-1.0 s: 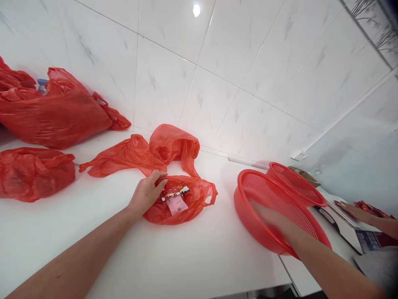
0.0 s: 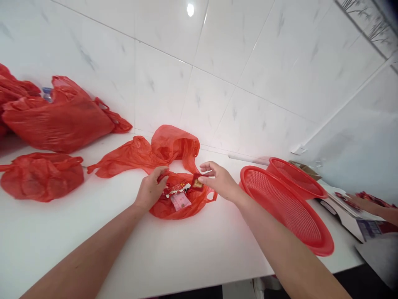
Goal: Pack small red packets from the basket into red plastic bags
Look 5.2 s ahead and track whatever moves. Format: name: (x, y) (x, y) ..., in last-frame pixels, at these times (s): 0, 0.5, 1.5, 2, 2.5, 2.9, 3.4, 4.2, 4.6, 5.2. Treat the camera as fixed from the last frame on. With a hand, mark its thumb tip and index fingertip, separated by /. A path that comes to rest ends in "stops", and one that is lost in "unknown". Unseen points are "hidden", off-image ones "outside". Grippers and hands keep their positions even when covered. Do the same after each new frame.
red plastic bag: (180, 197) (183, 196) (188, 192) (180, 203) (182, 204) (180, 203) (181, 210) (80, 187) outside outside
small red and gold packet: (198, 184) (188, 193) hidden hidden hidden hidden hidden hidden hidden hidden
left hand: (167, 177)/(168, 168) (166, 170)/(169, 159) (196, 140)/(200, 133) (188, 161)/(191, 163) (184, 160)/(182, 165) (179, 173)/(179, 178) (168, 213)/(171, 207) (32, 191)/(45, 161) outside (132, 175)/(133, 160)
right hand: (203, 177)/(203, 169) (209, 193)/(212, 198) (199, 148)/(191, 145) (197, 143)/(191, 156) (193, 166)/(189, 156) (201, 162)/(193, 161) (200, 180)/(196, 179) (192, 186)/(189, 190) (165, 194)/(163, 179) (150, 195)/(156, 175)

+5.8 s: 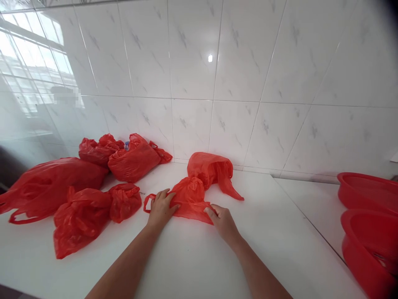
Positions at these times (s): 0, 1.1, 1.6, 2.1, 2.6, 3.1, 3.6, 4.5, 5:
red plastic bag: (188, 200) (202, 207) (227, 220) (232, 224) (227, 219) (230, 215) (228, 217) (216, 225) (206, 222)
red plastic basket: (373, 252) (373, 252) (373, 252) (373, 252) (373, 252) (373, 252) outside (377, 294) (377, 294)
left hand: (176, 203)/(176, 193) (189, 206)/(192, 211) (216, 243)/(213, 246) unknown

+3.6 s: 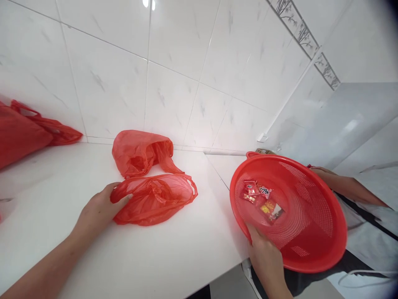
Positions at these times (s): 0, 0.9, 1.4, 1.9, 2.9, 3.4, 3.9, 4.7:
red plastic bag: (154, 199) (158, 207) (160, 206) stops
red plastic basket: (287, 213) (259, 196) stops
bunch of small red packets: (256, 192) hidden hidden (250, 177) (150, 206) stops
red and yellow snack packet: (271, 210) hidden hidden hidden hidden hidden (249, 181) (169, 201)
right hand: (255, 236)/(247, 222) (255, 200)/(251, 199) unknown

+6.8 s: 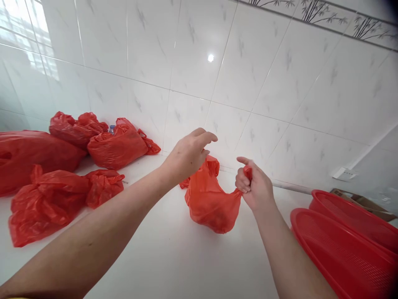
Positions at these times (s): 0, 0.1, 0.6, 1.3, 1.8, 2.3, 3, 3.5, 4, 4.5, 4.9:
red plastic bag: (211, 202) (207, 207) (200, 230) (196, 233) (195, 236) (196, 234) (202, 222) (198, 223) (116, 209) (98, 212) (90, 216)
left hand: (206, 152)/(216, 143) (213, 156)/(220, 146) (213, 195)/(218, 192) (192, 200)/(191, 205) (195, 204)/(194, 208) (193, 209)/(193, 211) (206, 235)/(207, 244) (198, 226)/(204, 217) (111, 203)/(115, 190) (106, 221)/(108, 201) (176, 217)/(184, 196)
right hand: (250, 159)/(239, 160) (230, 169)/(225, 161) (216, 178)/(215, 193) (208, 202)/(198, 202) (204, 208)/(201, 205) (209, 202)/(201, 200) (222, 201)/(217, 200) (215, 200)/(214, 199) (211, 200)/(209, 203) (208, 198)/(206, 193) (198, 190)/(200, 177)

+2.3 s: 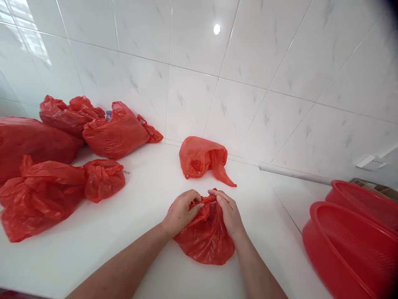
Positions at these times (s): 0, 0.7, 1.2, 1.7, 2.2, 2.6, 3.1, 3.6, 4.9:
red plastic bag: (205, 233) (211, 218) (207, 220) (109, 207) (95, 207) (85, 212) stops
red plastic bag: hidden hidden hidden hidden (195, 166) (195, 166) (206, 179) (225, 204) (213, 184)
left hand: (200, 203)/(200, 205) (216, 236)/(217, 246) (206, 222)/(212, 212) (104, 199)/(109, 185) (105, 215)/(106, 194) (181, 213)/(190, 190) (204, 182)/(200, 166) (203, 184)/(204, 171) (175, 176)/(177, 181)
right hand: (218, 195)/(209, 193) (231, 193)/(226, 192) (224, 192)/(222, 191) (219, 191)/(216, 195) (216, 189)/(214, 184) (205, 180)/(206, 167) (217, 177)/(210, 182) (238, 195)/(235, 197) unknown

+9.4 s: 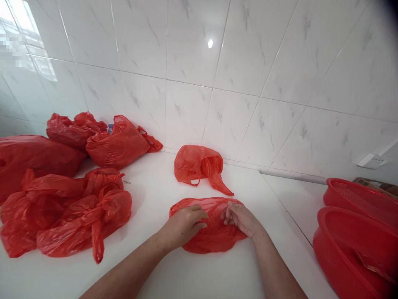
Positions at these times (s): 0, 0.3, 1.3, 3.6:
red plastic bag: (210, 225) (202, 219) (205, 211) (205, 211)
left hand: (203, 223)/(208, 225) (195, 236)/(197, 205) (181, 191)/(174, 183) (183, 193)/(179, 188)
right hand: (228, 201)/(228, 216) (213, 225)/(212, 202) (268, 214)/(264, 206) unknown

